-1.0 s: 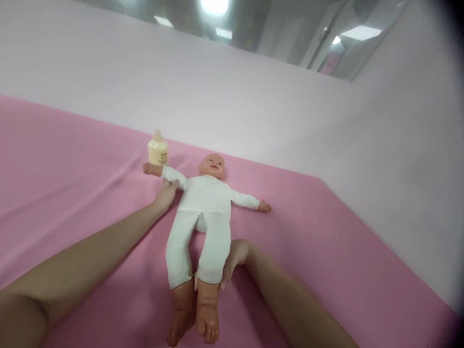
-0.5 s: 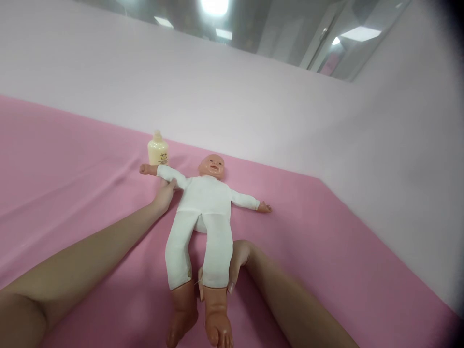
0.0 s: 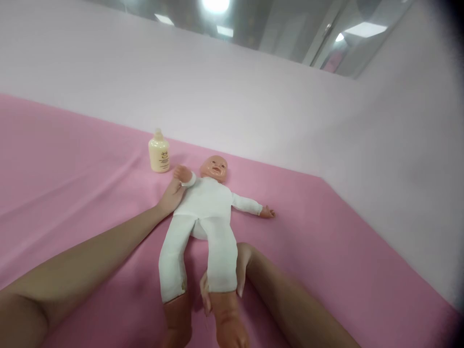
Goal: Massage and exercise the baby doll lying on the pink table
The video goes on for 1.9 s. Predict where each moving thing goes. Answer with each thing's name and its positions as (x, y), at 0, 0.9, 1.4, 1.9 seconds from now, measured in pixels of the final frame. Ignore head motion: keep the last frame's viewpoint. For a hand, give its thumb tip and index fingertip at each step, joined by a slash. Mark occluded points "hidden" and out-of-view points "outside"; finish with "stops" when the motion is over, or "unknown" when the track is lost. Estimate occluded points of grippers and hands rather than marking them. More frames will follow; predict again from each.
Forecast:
left hand: (186, 184)/(191, 178) (191, 188)/(194, 177) (179, 178)/(179, 174) (181, 178)/(184, 179)
right hand: (245, 291)/(217, 295) (237, 209)/(222, 224) (227, 299)/(205, 293) (224, 256)/(202, 264)

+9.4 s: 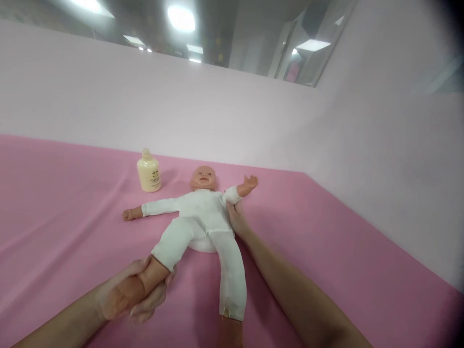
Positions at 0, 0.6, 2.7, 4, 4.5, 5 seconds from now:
right hand: (228, 200)/(228, 190) (217, 212)/(207, 202) (227, 200)/(227, 190) unknown

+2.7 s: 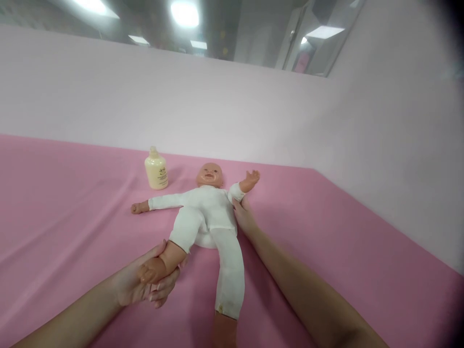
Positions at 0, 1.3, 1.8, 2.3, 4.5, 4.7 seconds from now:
left hand: (168, 238)/(180, 270) (155, 345)/(179, 328) (159, 343)/(176, 330) unknown

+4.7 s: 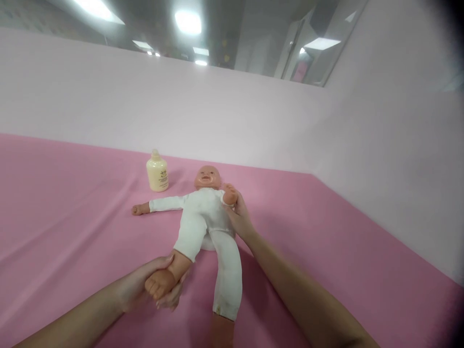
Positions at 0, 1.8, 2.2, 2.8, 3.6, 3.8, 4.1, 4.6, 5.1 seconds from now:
left hand: (179, 259)/(176, 284) (169, 309)/(184, 314) (166, 240)/(171, 276) (169, 233)/(177, 259) (167, 285)/(177, 320) (166, 304)/(181, 317) (168, 306)/(177, 321) (169, 240)/(173, 280) (173, 233)/(182, 261)

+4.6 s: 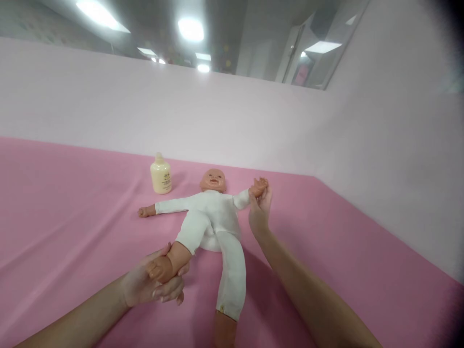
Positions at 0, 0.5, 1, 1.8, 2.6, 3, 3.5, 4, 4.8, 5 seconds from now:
left hand: (172, 242)/(175, 280) (175, 234)/(184, 262) (178, 247)/(182, 282) (164, 332)/(182, 329) (170, 241)/(180, 276) (176, 241)/(186, 270) (177, 241)/(187, 271) (176, 240)/(187, 270) (175, 238)/(183, 268) (174, 237)/(183, 267)
right hand: (252, 191)/(263, 179) (216, 220)/(205, 208) (223, 213)/(217, 198) (265, 200)/(270, 197) (235, 199)/(241, 183) (216, 217)/(206, 209) stops

